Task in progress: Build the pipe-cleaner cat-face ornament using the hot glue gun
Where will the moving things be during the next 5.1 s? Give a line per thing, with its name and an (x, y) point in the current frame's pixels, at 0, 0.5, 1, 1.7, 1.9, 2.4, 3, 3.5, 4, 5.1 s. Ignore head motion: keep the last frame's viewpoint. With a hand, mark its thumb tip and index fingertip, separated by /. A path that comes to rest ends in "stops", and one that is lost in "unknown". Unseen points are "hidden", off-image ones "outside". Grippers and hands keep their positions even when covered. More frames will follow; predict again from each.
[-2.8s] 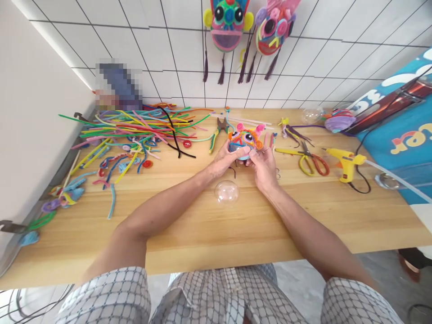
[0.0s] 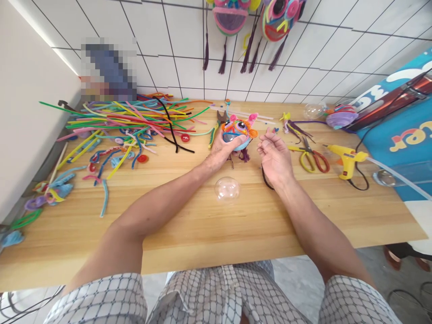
orange and blue pipe-cleaner cat-face ornament: hidden (236, 134) (242, 137) (242, 138) (244, 139) (242, 136) (247, 143) (247, 143) (241, 136) (253, 150)
right hand: (261, 142)/(266, 137) (265, 138)/(264, 140) (259, 146)/(268, 135) (244, 155)/(252, 139) (242, 158)/(245, 144) (243, 159)/(244, 141) (243, 156)/(254, 137) (243, 156)/(251, 138) (248, 153)/(257, 137) (275, 110)/(277, 125)

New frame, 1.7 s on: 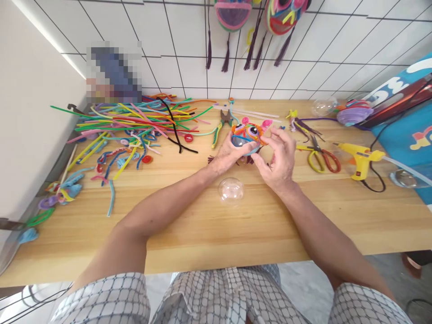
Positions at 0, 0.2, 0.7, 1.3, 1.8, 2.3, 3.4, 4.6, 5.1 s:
orange and blue pipe-cleaner cat-face ornament: (246, 138) (248, 138) (246, 136) (252, 143) (251, 143) (244, 136) (258, 150) (261, 96) (261, 78)
left hand: (259, 142)/(248, 135) (261, 146)/(244, 133) (257, 146)/(243, 133) (257, 141)/(256, 141) (259, 143)/(255, 139) (255, 144)/(242, 131) (264, 164)/(265, 140) (225, 76)/(227, 90) outside/(241, 5)
right hand: (248, 156)/(256, 139) (246, 158)/(250, 144) (247, 159)/(248, 141) (247, 156)/(258, 136) (247, 157)/(256, 138) (252, 153)/(261, 136) (281, 108)/(283, 124) (285, 11)/(285, 32) outside

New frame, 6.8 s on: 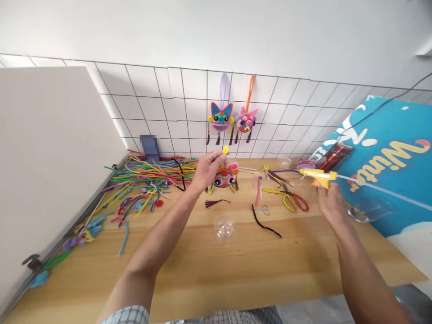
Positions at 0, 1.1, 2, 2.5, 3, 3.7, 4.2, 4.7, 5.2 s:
orange and blue pipe-cleaner cat-face ornament: (224, 178) (228, 188) (229, 189) (230, 190) (230, 190) (231, 191) (230, 190) (222, 188) (225, 189)
yellow hot glue gun: (320, 177) (264, 151) (267, 153) (268, 154) (267, 154) (267, 156) (271, 155) (313, 179) (319, 190)
left hand: (228, 153)/(226, 163) (234, 164)/(236, 173) (236, 166)/(235, 179) (237, 165)/(235, 179) (237, 165)/(235, 179) (238, 166)/(237, 179) (236, 163)/(235, 177) (233, 160)/(230, 173) (229, 165)/(228, 175)
right hand: (315, 184)/(315, 184) (256, 162)/(266, 162) (259, 164)/(267, 165) (261, 165)/(269, 167) (260, 165)/(268, 167) (260, 167)/(265, 167) (262, 166)/(268, 167) (308, 184)/(313, 186) (313, 193)/(324, 198)

